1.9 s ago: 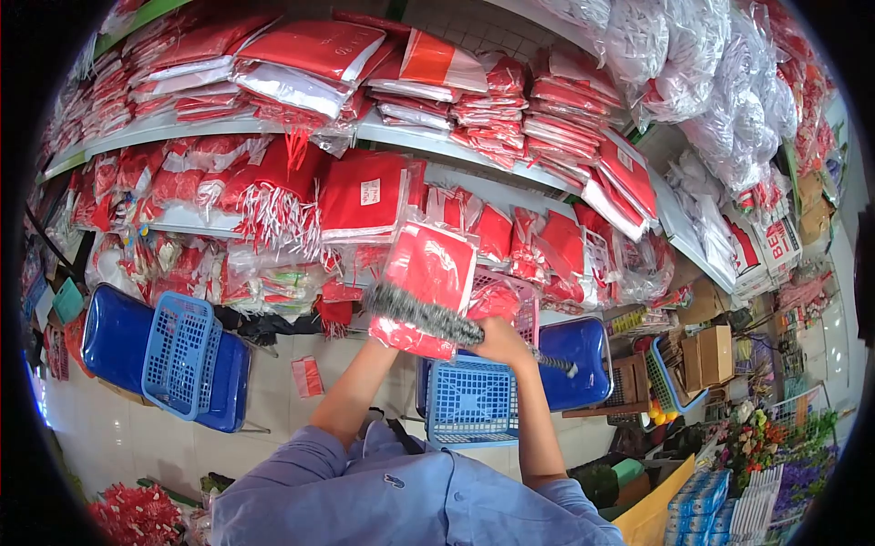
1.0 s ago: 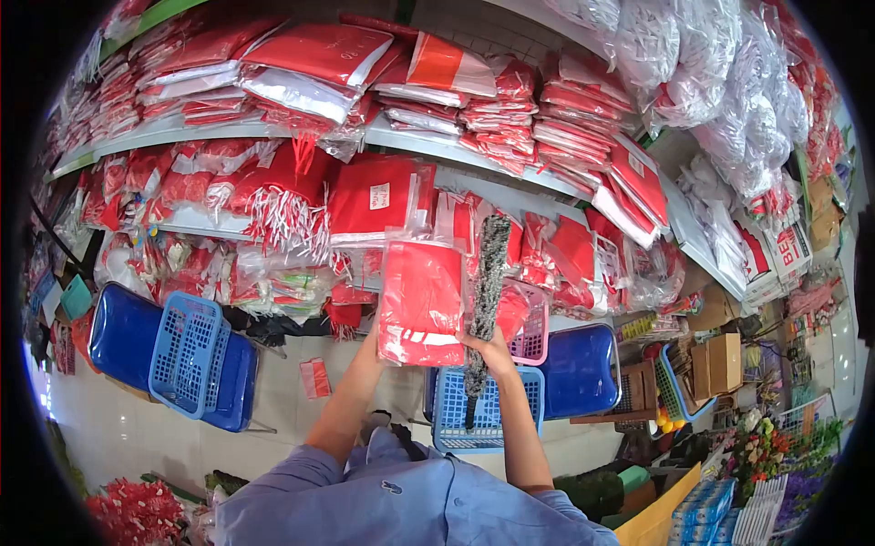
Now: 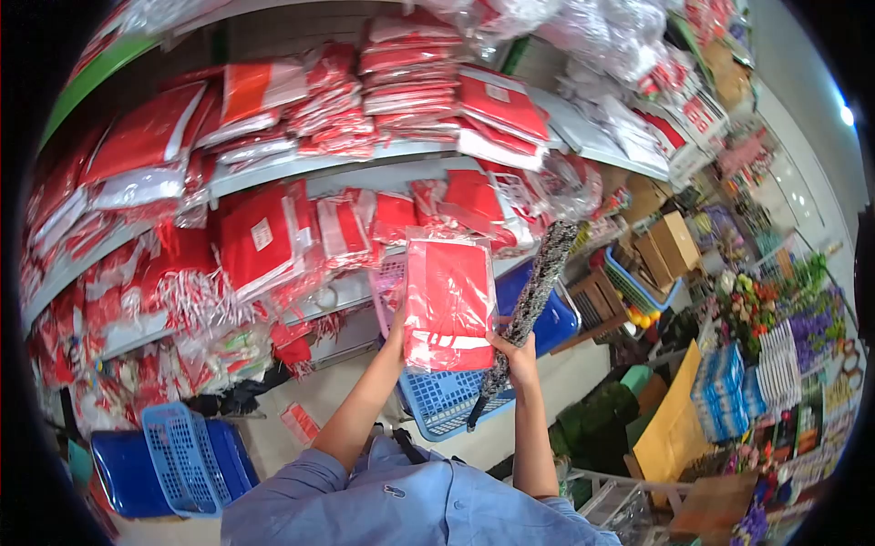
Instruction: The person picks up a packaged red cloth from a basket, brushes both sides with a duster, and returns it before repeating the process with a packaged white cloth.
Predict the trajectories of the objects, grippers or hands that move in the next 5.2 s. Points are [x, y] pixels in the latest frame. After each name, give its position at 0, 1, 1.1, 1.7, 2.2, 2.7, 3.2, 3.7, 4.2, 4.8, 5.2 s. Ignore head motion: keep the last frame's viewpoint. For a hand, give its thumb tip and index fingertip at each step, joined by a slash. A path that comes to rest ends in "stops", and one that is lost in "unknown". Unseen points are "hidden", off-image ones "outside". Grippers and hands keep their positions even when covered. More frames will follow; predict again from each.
gray fluffy duster: [528, 311] [544, 316] [535, 308] [526, 245] [522, 302] [503, 336] [486, 354] [486, 344] [497, 323] [483, 302] [394, 359]
packaged red cloth: [450, 303] [472, 296] [469, 292] [472, 209] [466, 200] stops
packaged red cloth: [438, 284] [438, 284] [438, 284] [438, 284] [438, 284] [438, 284] [437, 292] [452, 286] [468, 294] [419, 287] hidden
left hand: [412, 293]/[435, 296] [473, 318]/[463, 278] [473, 309]/[466, 272] [472, 227]/[463, 210] [437, 291]/[440, 290] [423, 316]/[425, 315] [415, 317]/[406, 319] [432, 312]/[432, 314] [429, 300]/[445, 296] unknown
right hand: [487, 337]/[497, 322] [516, 335]/[523, 318] [512, 326]/[519, 310] [509, 250]/[515, 247] [504, 311]/[505, 306] [486, 344]/[488, 339] [468, 360]/[470, 356] [471, 352]/[471, 349] [483, 319]/[479, 315] [461, 327]/[462, 318] [408, 374]/[407, 353]

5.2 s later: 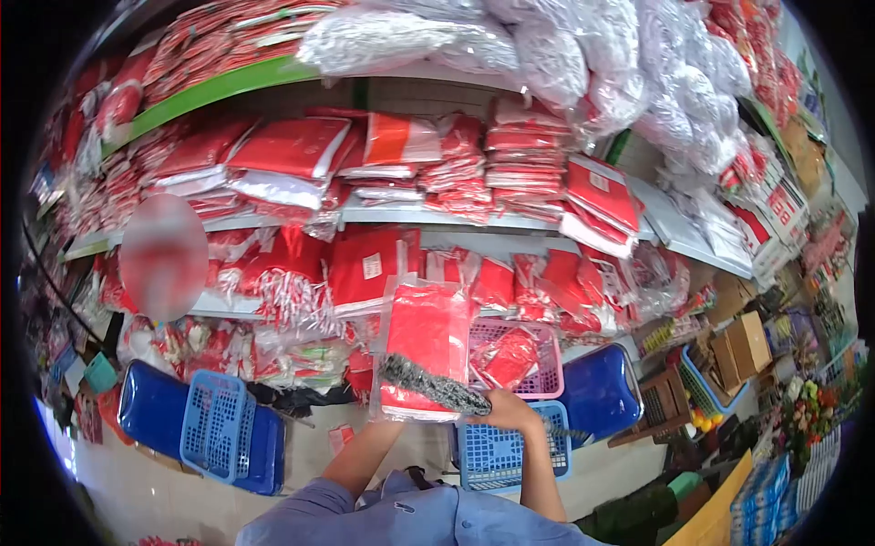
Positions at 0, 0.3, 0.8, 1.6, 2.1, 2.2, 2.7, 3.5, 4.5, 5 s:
gray fluffy duster: [465, 399] [437, 386] [456, 396] [468, 392] [477, 377] [465, 391] [485, 364] [448, 416] [461, 375] [489, 349]
packaged red cloth: hidden hidden hidden hidden hidden hidden [447, 391] [420, 367] [418, 366] [434, 351]
right hand: [473, 414]/[477, 397] [457, 403]/[463, 393] [468, 412]/[478, 401] [485, 406]/[491, 397] [481, 406]/[489, 396] [476, 415]/[483, 403] [468, 384]/[472, 379] [457, 433]/[461, 419] [465, 402]/[470, 387] [481, 385]/[487, 378]

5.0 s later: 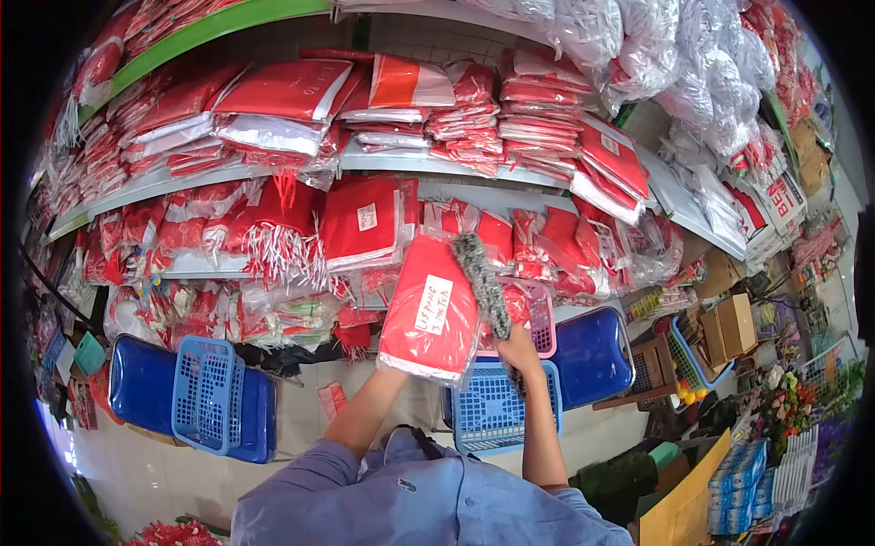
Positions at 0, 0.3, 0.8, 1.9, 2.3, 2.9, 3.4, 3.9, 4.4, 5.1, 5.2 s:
gray fluffy duster: [494, 307] [501, 326] [624, 338] [630, 311] [616, 343] [552, 354] [544, 375] [548, 375] [593, 364] [593, 314] [577, 303]
packaged red cloth: [435, 308] [459, 306] [558, 288] [610, 142] stops
packaged red cloth: [514, 306] [514, 306] [514, 306] [514, 306] [514, 306] [514, 306] [504, 316] [518, 315] [554, 337] [512, 291] [489, 287]
left hand: [415, 304]/[431, 297] [439, 303]/[455, 298] [547, 281]/[562, 281] [545, 232]/[550, 237] [536, 281]/[542, 285] [496, 318]/[497, 322] [483, 328]/[480, 318] [507, 327]/[510, 322] [528, 346]/[532, 318] [471, 285]/[493, 286] [457, 290]/[477, 285]
right hand: [485, 345]/[491, 337] [502, 354]/[505, 347] [590, 358]/[606, 336] [612, 321]/[614, 317] [599, 349]/[600, 350] [540, 358]/[542, 360] [530, 378]/[531, 379] [532, 379]/[533, 380] [581, 361]/[582, 359] [559, 325]/[570, 303] [538, 322]/[549, 298]

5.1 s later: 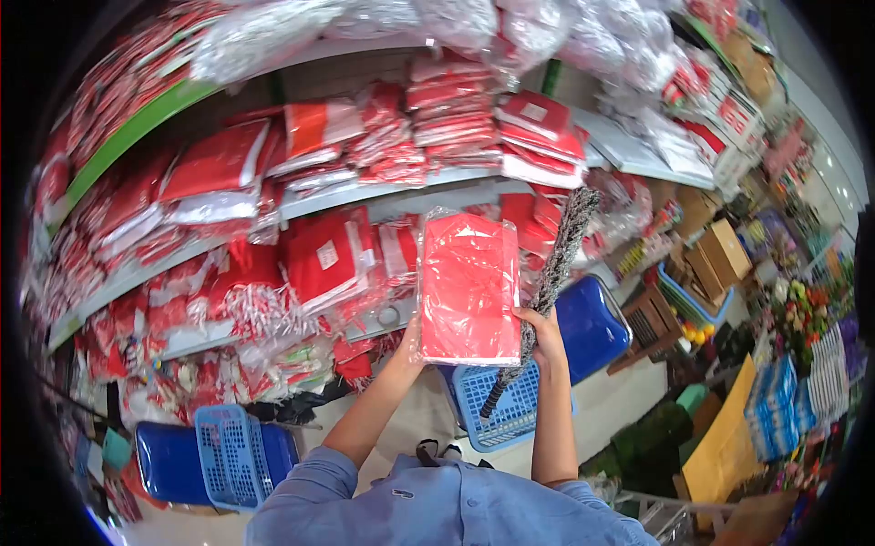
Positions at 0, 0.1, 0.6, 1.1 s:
gray fluffy duster: [550, 289] [529, 284] [419, 299] [410, 305]
packaged red cloth: [469, 288] [445, 291] [364, 324] [356, 314]
left hand: [426, 294]/[448, 289] [413, 302]/[431, 293] [352, 324]/[365, 307] [348, 320]/[358, 298]
right hand: [516, 309]/[525, 285] [493, 312]/[501, 286] [434, 336]/[441, 318] [428, 337]/[430, 319]

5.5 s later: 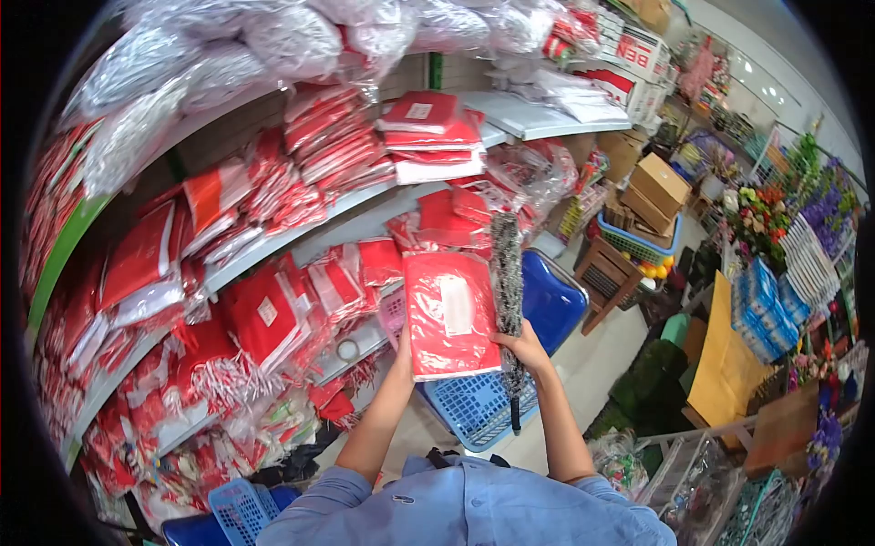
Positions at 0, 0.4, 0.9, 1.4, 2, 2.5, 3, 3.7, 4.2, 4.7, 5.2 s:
gray fluffy duster: [509, 311] [527, 311] [504, 268] [504, 345] [497, 357] [486, 352] [518, 316] [479, 292] [342, 326] [341, 326] [356, 364]
packaged red cloth: [451, 314] [474, 323] [447, 229] stops
packaged white and red cloth: hidden hidden [447, 306] [447, 306] [448, 311] [455, 325] [471, 311] [414, 318] [324, 362] [306, 374] [311, 366]
right hand: [490, 335]/[494, 318] [509, 327]/[512, 314] [490, 271]/[496, 269] [492, 352]/[493, 352] [486, 363]/[488, 363] [484, 341]/[476, 352] [498, 330]/[503, 322] [458, 316]/[471, 303] [329, 354]/[328, 337] [337, 356]/[338, 339] [379, 364]/[377, 345]

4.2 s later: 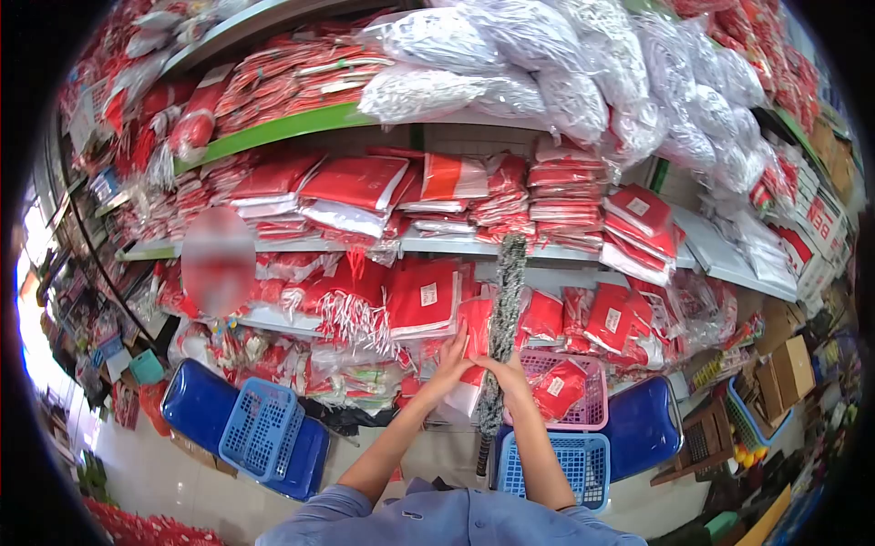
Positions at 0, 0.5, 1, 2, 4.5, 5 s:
gray fluffy duster: [500, 341] [497, 342] [484, 377] [518, 342] [494, 383] [546, 356]
packaged white and red cloth: [468, 358] [445, 357] [452, 355] [464, 359] hidden [480, 355]
left hand: [470, 357]/[462, 326] [426, 348]/[445, 336] [430, 342]/[449, 331] [449, 345]/[469, 336] unknown
right hand: [477, 354]/[483, 342] [479, 361]/[486, 350] [504, 388]/[510, 374] [501, 363]/[511, 361] [505, 406]/[511, 396] [522, 375]/[526, 370]

